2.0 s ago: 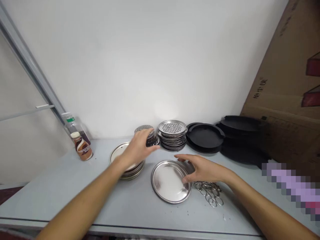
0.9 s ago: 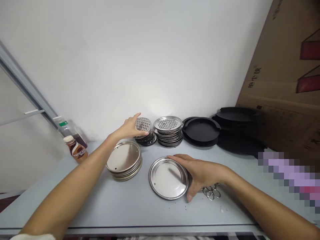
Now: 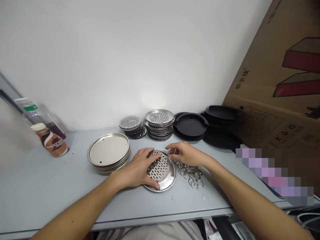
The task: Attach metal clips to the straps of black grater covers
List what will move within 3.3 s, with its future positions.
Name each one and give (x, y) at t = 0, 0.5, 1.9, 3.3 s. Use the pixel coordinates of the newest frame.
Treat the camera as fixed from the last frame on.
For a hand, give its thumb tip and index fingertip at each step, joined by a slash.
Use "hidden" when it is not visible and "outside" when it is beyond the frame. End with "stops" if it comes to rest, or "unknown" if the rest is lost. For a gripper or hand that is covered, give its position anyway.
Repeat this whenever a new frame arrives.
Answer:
small toothed metal grater disc: (158, 167) (156, 167) (159, 171) (157, 174)
left hand: (159, 191)/(163, 155) (152, 167)/(157, 157) (147, 157)/(157, 154) (145, 157)/(157, 156)
right hand: (170, 156)/(165, 150) (169, 159)/(164, 152) (170, 157)/(160, 155) (170, 157)/(158, 161)

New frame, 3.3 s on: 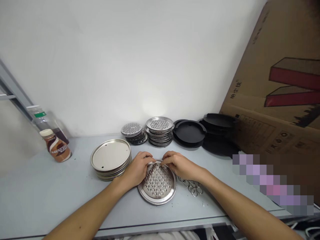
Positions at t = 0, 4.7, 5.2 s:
right hand: (170, 163)/(158, 167) (188, 174)/(181, 164) (201, 173)/(196, 165)

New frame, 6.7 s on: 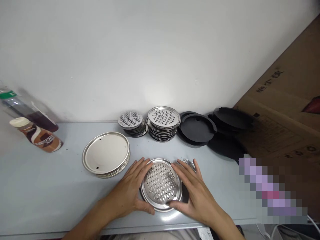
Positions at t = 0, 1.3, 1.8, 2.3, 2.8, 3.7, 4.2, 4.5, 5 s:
round metal base tray: (161, 185) (162, 184) (162, 186) (166, 195) (166, 195) (166, 195) (166, 195) hidden hidden
perforated round metal lid: (164, 117) (164, 117) (164, 117) (164, 117) (164, 117) (173, 112) (165, 174) (161, 180) (161, 182)
left hand: (154, 214)/(153, 164) (152, 218)/(152, 165) (153, 219)/(152, 167) (152, 217)/(151, 168) (160, 150)/(159, 132) (156, 124)/(158, 123) (144, 170)/(144, 175) (140, 175)/(136, 187) (140, 177)/(136, 190)
right hand: (171, 201)/(173, 165) (172, 203)/(171, 167) (172, 203)/(170, 171) (186, 178)/(183, 162) (187, 176)/(185, 161) (188, 177)/(193, 160) (176, 200)/(189, 163) (176, 205)/(182, 166) (179, 208)/(180, 167)

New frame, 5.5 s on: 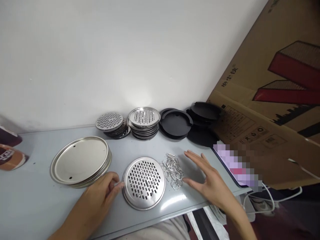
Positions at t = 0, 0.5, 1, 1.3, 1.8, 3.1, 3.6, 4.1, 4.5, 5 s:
perforated round metal lid: (145, 182) (144, 183) (142, 183) (141, 183) (137, 182) stops
black round grater cover: (176, 124) (176, 124) (176, 124) (176, 124) (176, 124) (176, 124) (176, 124) (174, 123) (176, 124) (174, 157)
left hand: (122, 183)/(118, 185) (132, 211)/(131, 167) (131, 210)/(133, 170) (131, 210)/(133, 171) (126, 212)/(132, 173) (127, 206)/(130, 172) (125, 203)/(130, 172) (125, 202)/(130, 171) (127, 204)/(131, 171) (130, 207)/(131, 170)
right hand: (183, 180)/(184, 155) (160, 206)/(157, 166) unknown

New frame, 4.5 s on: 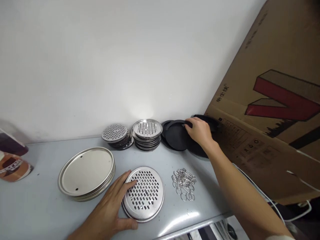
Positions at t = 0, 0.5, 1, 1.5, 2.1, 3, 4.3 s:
black round grater cover: (178, 135) (178, 168) (176, 172) (175, 173) (177, 175) (171, 180) (172, 176)
left hand: (131, 220)/(135, 183) (134, 223)/(135, 182) (135, 222)/(134, 179) (133, 220)/(134, 181) (125, 222)/(136, 185) outside/(136, 178) (128, 237)/(131, 182)
right hand: (186, 124)/(185, 121) (188, 157)/(184, 148) (188, 161)/(185, 153) (188, 164)/(185, 155) (189, 165)/(186, 156) (178, 176)/(178, 160) (185, 172)/(183, 160)

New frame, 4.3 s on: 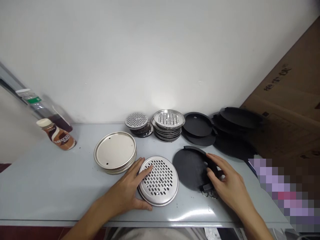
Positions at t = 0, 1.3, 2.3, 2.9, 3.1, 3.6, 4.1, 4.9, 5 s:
perforated round metal lid: (158, 180) (159, 179) (165, 176) (167, 177) (166, 175) hidden hidden hidden hidden
black round grater cover: (194, 169) (180, 178) (174, 177) (174, 178) (173, 176) (169, 175) (164, 179) stops
left hand: (148, 211)/(151, 167) (148, 199)/(153, 165) (152, 192)/(152, 159) (158, 196)/(156, 161) (156, 201)/(153, 159) (149, 183)/(155, 163) (146, 183)/(155, 168) stops
right hand: (209, 168)/(207, 155) (179, 213)/(187, 185) (183, 199)/(186, 164) (178, 198)/(179, 167) (177, 200)/(178, 172) (190, 180)/(188, 162) (177, 203)/(179, 168) (208, 171)/(198, 167) (209, 171)/(200, 169)

